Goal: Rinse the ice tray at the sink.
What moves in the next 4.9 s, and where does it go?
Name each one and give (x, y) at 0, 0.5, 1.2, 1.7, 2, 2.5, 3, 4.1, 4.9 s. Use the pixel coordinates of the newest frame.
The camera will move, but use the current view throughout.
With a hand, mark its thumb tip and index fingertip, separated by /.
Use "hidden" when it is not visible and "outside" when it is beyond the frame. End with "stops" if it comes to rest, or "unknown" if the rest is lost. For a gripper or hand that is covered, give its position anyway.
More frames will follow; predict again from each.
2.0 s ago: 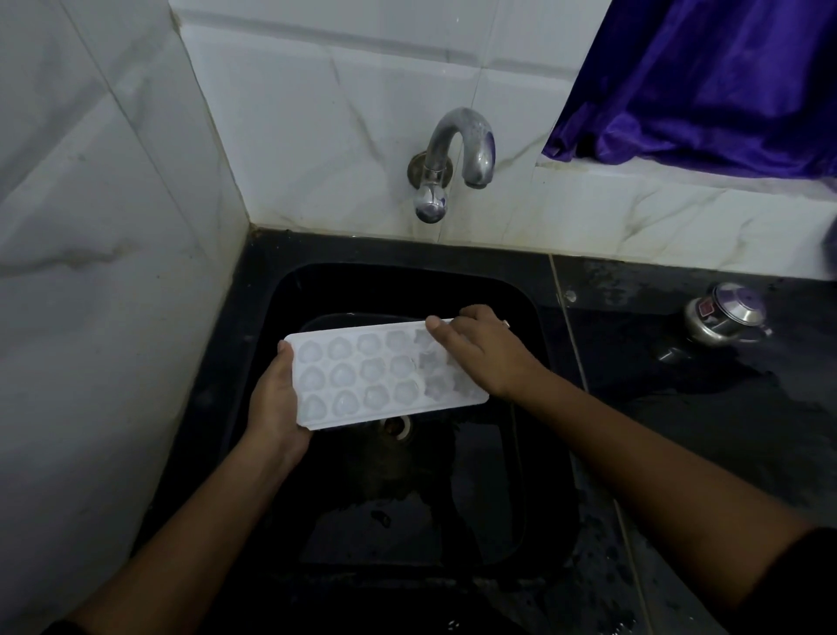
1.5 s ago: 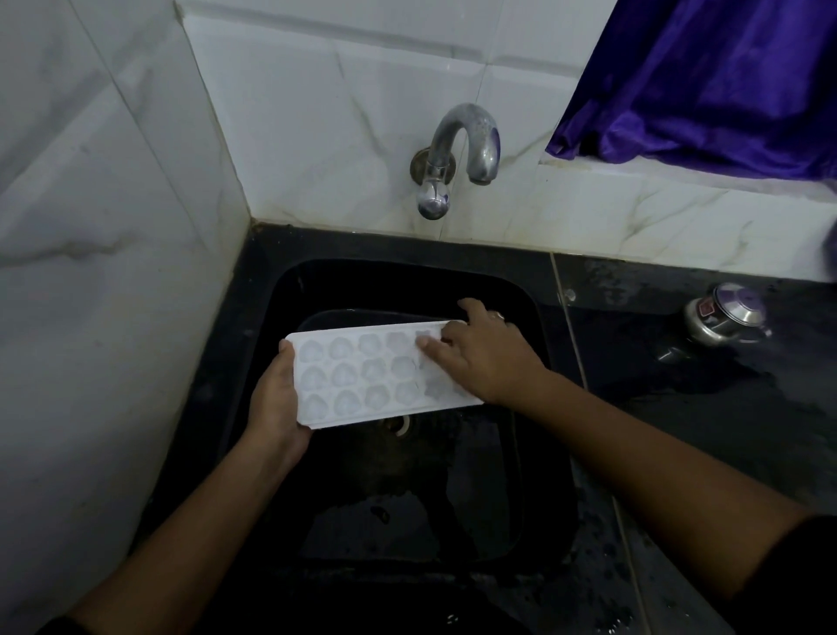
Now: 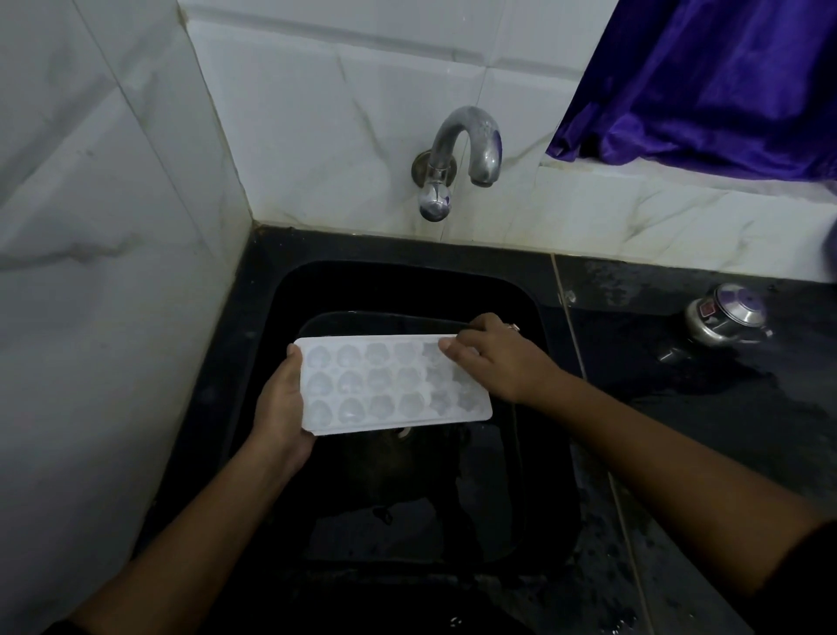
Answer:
right hand: (439, 347)/(453, 362) (419, 355)/(433, 344) (418, 343)/(427, 338) (419, 339)/(431, 349) (420, 341)/(429, 340) (419, 339)/(421, 339) (416, 361)/(427, 339) (420, 352)/(432, 344) (401, 364)/(415, 353)

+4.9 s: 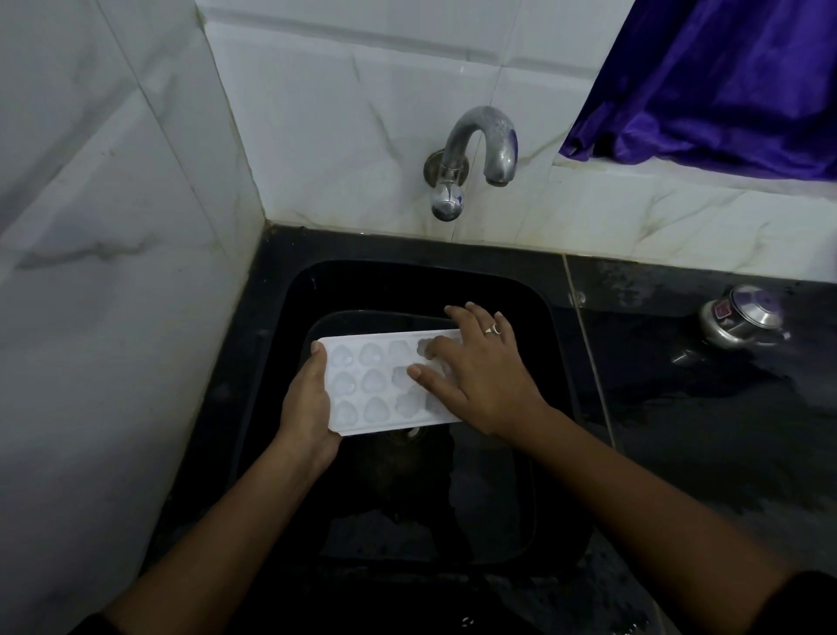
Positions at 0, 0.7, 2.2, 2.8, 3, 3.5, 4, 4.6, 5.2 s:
white plastic ice tray: (418, 380) (421, 377) (419, 371) (426, 378) (429, 383) (428, 386) (429, 385) (431, 388) (444, 393)
left hand: (320, 342)/(362, 355) (323, 341)/(363, 355) (319, 341)/(362, 353) (327, 345)/(368, 358) (329, 346)/(370, 361) (329, 350)/(371, 362) (332, 348)/(373, 362) (335, 350)/(376, 364) (345, 351)/(385, 369)
right hand: (414, 363)/(426, 352) (410, 367)/(424, 356) (398, 370)/(411, 348) (389, 376)/(401, 357) (389, 373)/(404, 360) (395, 373)/(405, 360) (398, 377)/(408, 361) (400, 376)/(414, 355) (373, 389)/(392, 373)

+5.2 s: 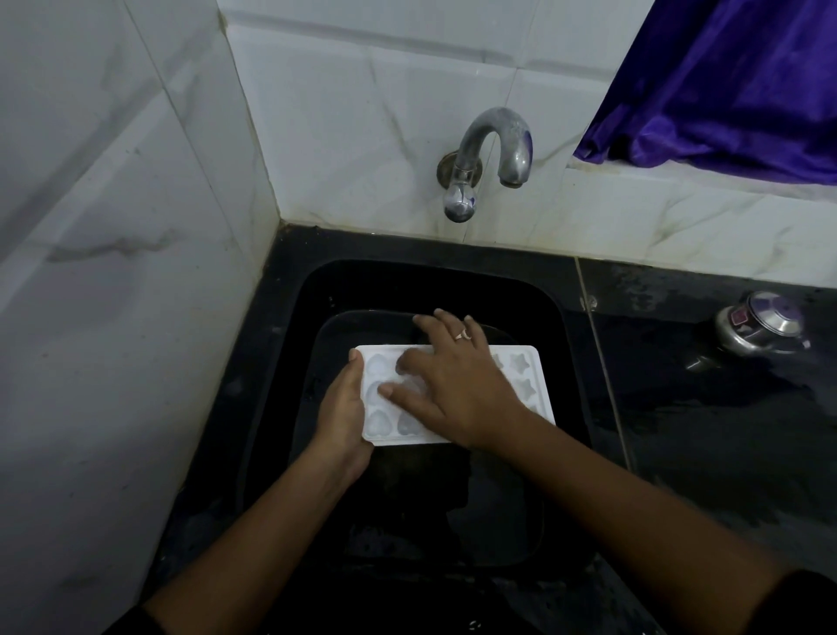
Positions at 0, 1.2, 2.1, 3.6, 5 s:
white plastic ice tray: (454, 394) (454, 401) (454, 398) (455, 399) (471, 399)
right hand: (384, 388)/(403, 372) (392, 393)/(404, 377) (401, 397)/(409, 376) (398, 383)/(409, 370) (388, 372)/(392, 372)

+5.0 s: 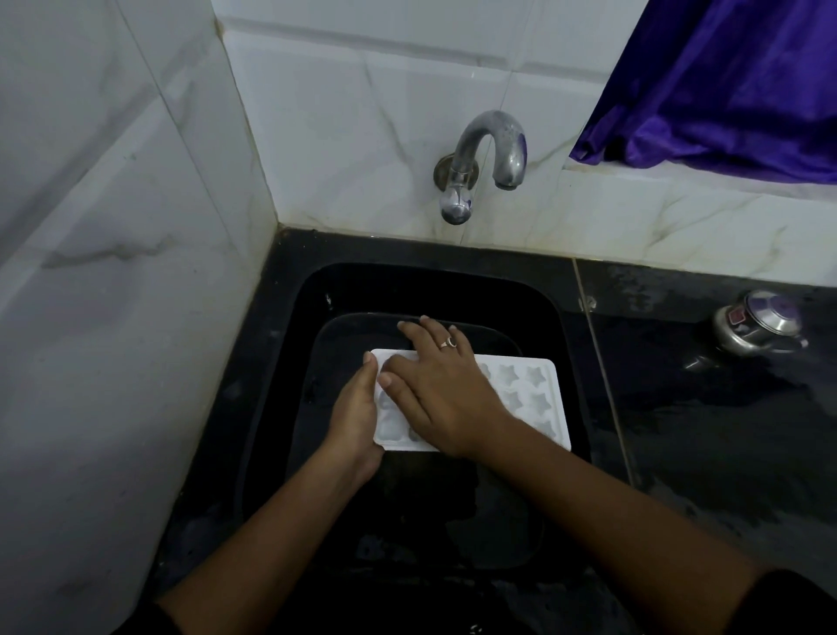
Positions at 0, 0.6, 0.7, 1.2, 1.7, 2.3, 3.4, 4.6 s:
white plastic ice tray: (469, 401) (464, 402) (472, 408) (468, 405) (467, 402) (457, 396) (454, 393) (453, 400)
right hand: (386, 375)/(390, 374) (392, 376)/(393, 377) (393, 369)/(395, 375) (390, 374)/(392, 377) (388, 369)/(391, 375) (392, 377)/(389, 376) (381, 403)/(381, 403) (374, 404)/(380, 407)

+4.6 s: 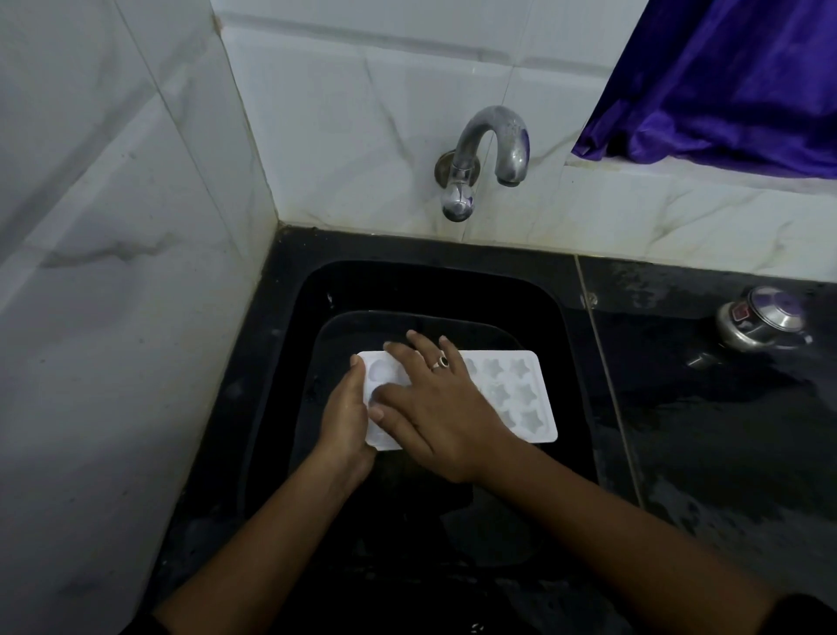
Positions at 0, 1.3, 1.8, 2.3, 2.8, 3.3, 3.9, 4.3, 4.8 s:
white plastic ice tray: (455, 398) (445, 392) (443, 389) (445, 395) (440, 386) (446, 389) (435, 387) stops
left hand: (357, 353)/(397, 369) (345, 351)/(388, 367) (344, 350)/(386, 364) (345, 353)/(385, 370) (342, 350)/(384, 365) (346, 349)/(387, 364) (337, 350)/(382, 365) stops
right hand: (376, 403)/(382, 406) (378, 408)/(380, 394) (391, 402)/(397, 395) (385, 410)/(395, 402) (390, 409)/(397, 394) (382, 406)/(398, 398) (389, 412)/(395, 396) stops

